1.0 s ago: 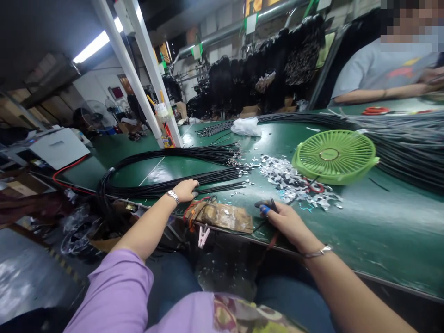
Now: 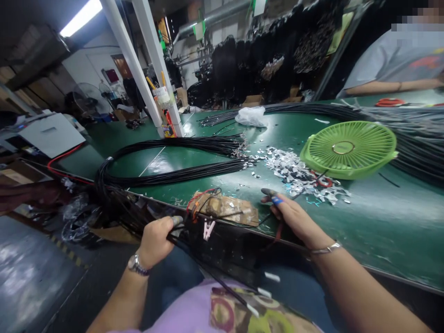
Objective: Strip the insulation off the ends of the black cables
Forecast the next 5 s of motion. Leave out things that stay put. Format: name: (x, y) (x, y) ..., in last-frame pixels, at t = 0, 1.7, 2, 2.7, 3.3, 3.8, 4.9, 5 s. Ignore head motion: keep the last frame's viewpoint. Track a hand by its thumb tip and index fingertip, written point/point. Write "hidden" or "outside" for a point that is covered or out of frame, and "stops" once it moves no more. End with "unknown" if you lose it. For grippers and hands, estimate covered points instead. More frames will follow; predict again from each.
small bunch of black cables: (182, 244) (213, 281) (207, 272) (213, 274) (213, 272) (213, 270) (213, 261) (216, 267)
left hand: (173, 230)/(183, 224) (205, 283)/(209, 275) (199, 275)/(204, 270) (205, 264)/(209, 263) stops

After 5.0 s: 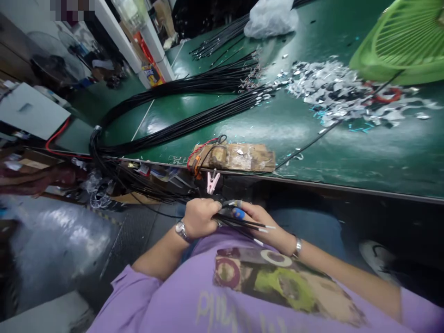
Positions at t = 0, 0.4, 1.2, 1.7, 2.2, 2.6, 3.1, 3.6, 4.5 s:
small bunch of black cables: (222, 217) (224, 221) (218, 213) (210, 207) (214, 215) (213, 212) (224, 225) (198, 206) (202, 208)
left hand: (213, 214)/(216, 215) (214, 216)/(217, 216) (212, 214)/(214, 216) (219, 216)/(208, 221) (209, 219)/(215, 222) (208, 220)/(211, 223) (213, 225)/(218, 222) (209, 209)/(204, 218) (214, 212)/(208, 215)
right hand: (231, 212)/(228, 217) (230, 209)/(232, 218) (226, 212)/(229, 220) (225, 213)/(227, 214) (226, 206)/(232, 212) (230, 213)/(225, 210) (231, 212)/(233, 205) (223, 213)/(227, 215) (210, 208)/(216, 207)

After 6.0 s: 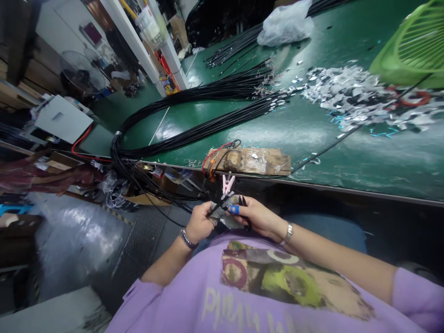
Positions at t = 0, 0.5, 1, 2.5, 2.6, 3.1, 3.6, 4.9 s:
left hand: (220, 216)/(222, 216) (231, 214)/(223, 216) (230, 219)/(223, 220) (222, 222)/(220, 219) (222, 223)/(219, 218) (229, 215)/(222, 215) (232, 217)/(229, 216) (232, 218)/(228, 218)
right hand: (227, 212)/(229, 210) (229, 215)/(231, 209) (230, 211)/(232, 214) (234, 227)/(240, 236) (233, 226)/(242, 234) (235, 214)/(232, 210) (237, 213)/(232, 210) (246, 214)/(243, 219)

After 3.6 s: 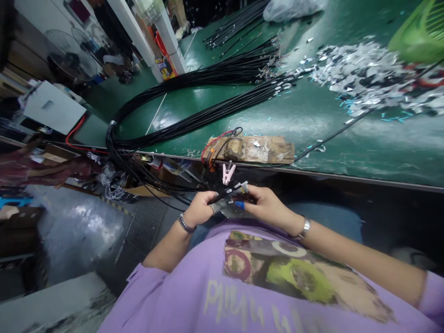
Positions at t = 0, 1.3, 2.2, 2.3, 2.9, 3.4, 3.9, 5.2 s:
small bunch of black cables: (219, 198) (222, 197) (220, 200) (220, 200) (218, 208) (217, 204) (219, 202) (234, 209)
left hand: (232, 207)/(228, 206) (231, 208)/(227, 207) (228, 214)/(222, 213) (224, 212)/(220, 212) (218, 215)/(219, 215) (219, 213)/(217, 214) (222, 212)/(215, 212) (223, 206)/(228, 205)
right hand: (237, 203)/(231, 200) (245, 204)/(243, 209) (234, 198)/(235, 204) (234, 201)/(239, 209) (233, 218)/(247, 222) (229, 217)/(240, 221) (232, 214)/(238, 217) (239, 211)/(245, 209)

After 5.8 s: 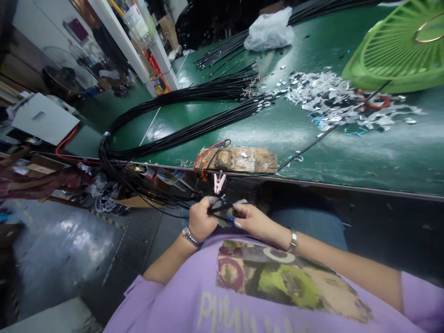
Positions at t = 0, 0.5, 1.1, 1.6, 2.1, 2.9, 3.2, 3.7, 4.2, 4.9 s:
small bunch of black cables: (217, 210) (190, 200) (194, 202) (196, 203) (199, 203) (206, 205) (204, 205) (206, 207) (208, 209) (210, 209)
left hand: (217, 210)/(218, 207) (206, 201)/(202, 212) (212, 203)/(203, 216) (214, 204)/(205, 215) (216, 206)/(207, 216) (212, 211)/(211, 209) (215, 208)/(209, 211) (219, 212)/(213, 215) stops
right hand: (224, 216)/(232, 217) (226, 214)/(224, 216) (225, 212)/(221, 212) (225, 212)/(224, 215) (226, 211)/(225, 214) (216, 222)/(223, 221) (228, 205)/(229, 209) (234, 204)/(230, 205) (235, 205)/(232, 208) (236, 205)/(234, 210)

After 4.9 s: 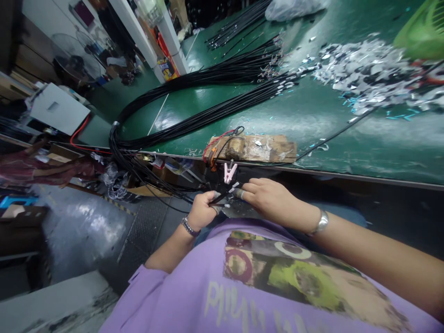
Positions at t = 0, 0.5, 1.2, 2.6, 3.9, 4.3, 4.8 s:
small bunch of black cables: (218, 199) (217, 197) (209, 192) (224, 210) (225, 212) (224, 209) (199, 195)
left hand: (228, 203)/(224, 205) (229, 203)/(222, 202) (223, 195)/(217, 201) (229, 208)/(227, 200) (228, 211)/(227, 207) (220, 204)/(223, 200) (216, 197)/(209, 205)
right hand: (246, 196)/(244, 201) (233, 195)/(237, 200) (239, 200)/(232, 200) (237, 207)/(229, 205) (237, 209)/(229, 209) (232, 206)/(228, 208) (220, 203)/(224, 209)

